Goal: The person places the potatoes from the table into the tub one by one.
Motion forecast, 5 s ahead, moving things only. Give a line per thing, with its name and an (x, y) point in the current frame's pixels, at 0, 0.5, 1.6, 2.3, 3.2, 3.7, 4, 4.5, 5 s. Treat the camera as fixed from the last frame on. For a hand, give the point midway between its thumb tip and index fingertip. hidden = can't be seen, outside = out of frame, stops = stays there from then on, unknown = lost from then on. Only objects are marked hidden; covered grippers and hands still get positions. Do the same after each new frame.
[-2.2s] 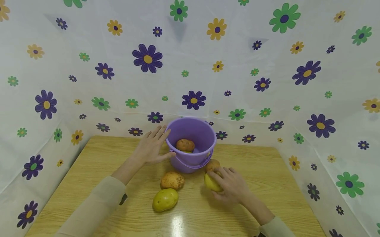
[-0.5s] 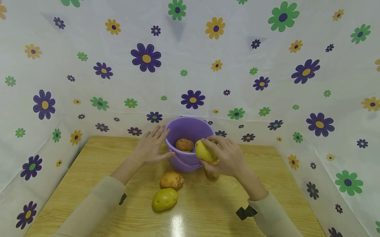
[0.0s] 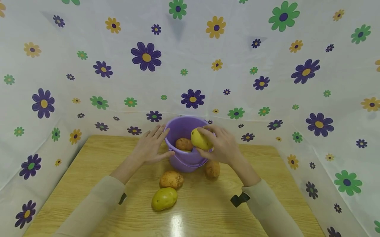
yellow-green potato: (201, 139) (196, 134) (192, 134) (195, 146) stops
right hand: (199, 139) (194, 134) (190, 135) (189, 135) (190, 139) (197, 146) (203, 152) (212, 159) (215, 161)

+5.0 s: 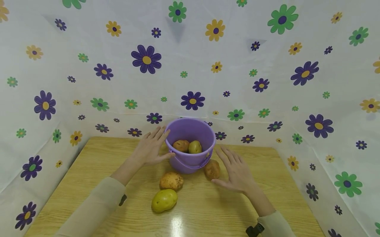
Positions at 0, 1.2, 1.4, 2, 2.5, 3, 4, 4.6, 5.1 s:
brown potato: (212, 170) (212, 170) (212, 170) (212, 170) (212, 171) (213, 172) (218, 175) stops
right hand: (215, 163) (212, 165) (211, 164) (209, 165) (208, 166) (210, 168) (214, 171) stops

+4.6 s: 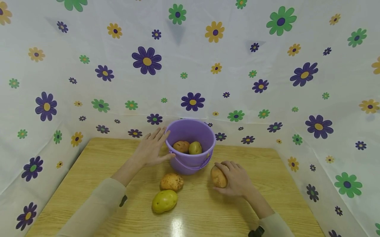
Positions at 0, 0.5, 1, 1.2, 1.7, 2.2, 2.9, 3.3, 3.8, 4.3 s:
brown potato: (219, 177) (218, 177) (217, 174) (216, 172) (214, 167) (211, 158) (206, 147) (201, 142) (196, 138) (195, 137)
right hand: (214, 174) (214, 174) (213, 171) (210, 169) (208, 165) (206, 156) (201, 146) (197, 141) (194, 138) (192, 136)

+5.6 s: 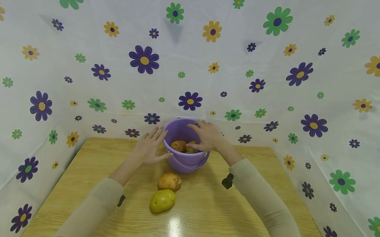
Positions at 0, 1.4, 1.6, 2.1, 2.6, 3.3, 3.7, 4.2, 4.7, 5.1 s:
right hand: (188, 135) (188, 147) (189, 150) (188, 161) (183, 176) (173, 191) (167, 201) (161, 203) (158, 203) (158, 204)

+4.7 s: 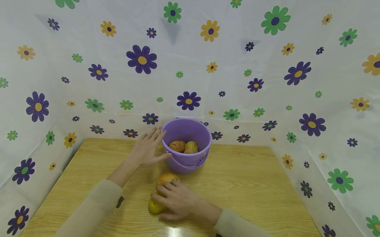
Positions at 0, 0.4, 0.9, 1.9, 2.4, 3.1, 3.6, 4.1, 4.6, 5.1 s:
yellow-green potato with dark spots: (159, 204) (159, 204) (159, 205) (165, 210) (170, 208) (179, 197) (183, 187) (187, 175) (189, 159) (191, 150)
right hand: (157, 204) (157, 204) (158, 203) (165, 209) (168, 207) (177, 196) (181, 186) (184, 175) (187, 159) (189, 149)

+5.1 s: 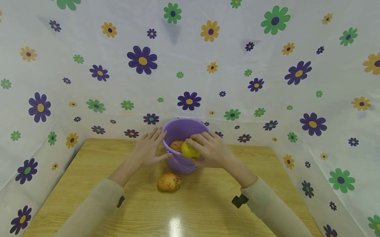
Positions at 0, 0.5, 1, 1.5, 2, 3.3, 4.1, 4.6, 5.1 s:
yellow-green potato with dark spots: (191, 149) (190, 142) (187, 139) (186, 139) (187, 138) (181, 147) stops
right hand: (189, 149) (188, 143) (186, 140) (185, 139) (186, 138) (188, 140) (186, 151) (185, 162) (182, 173)

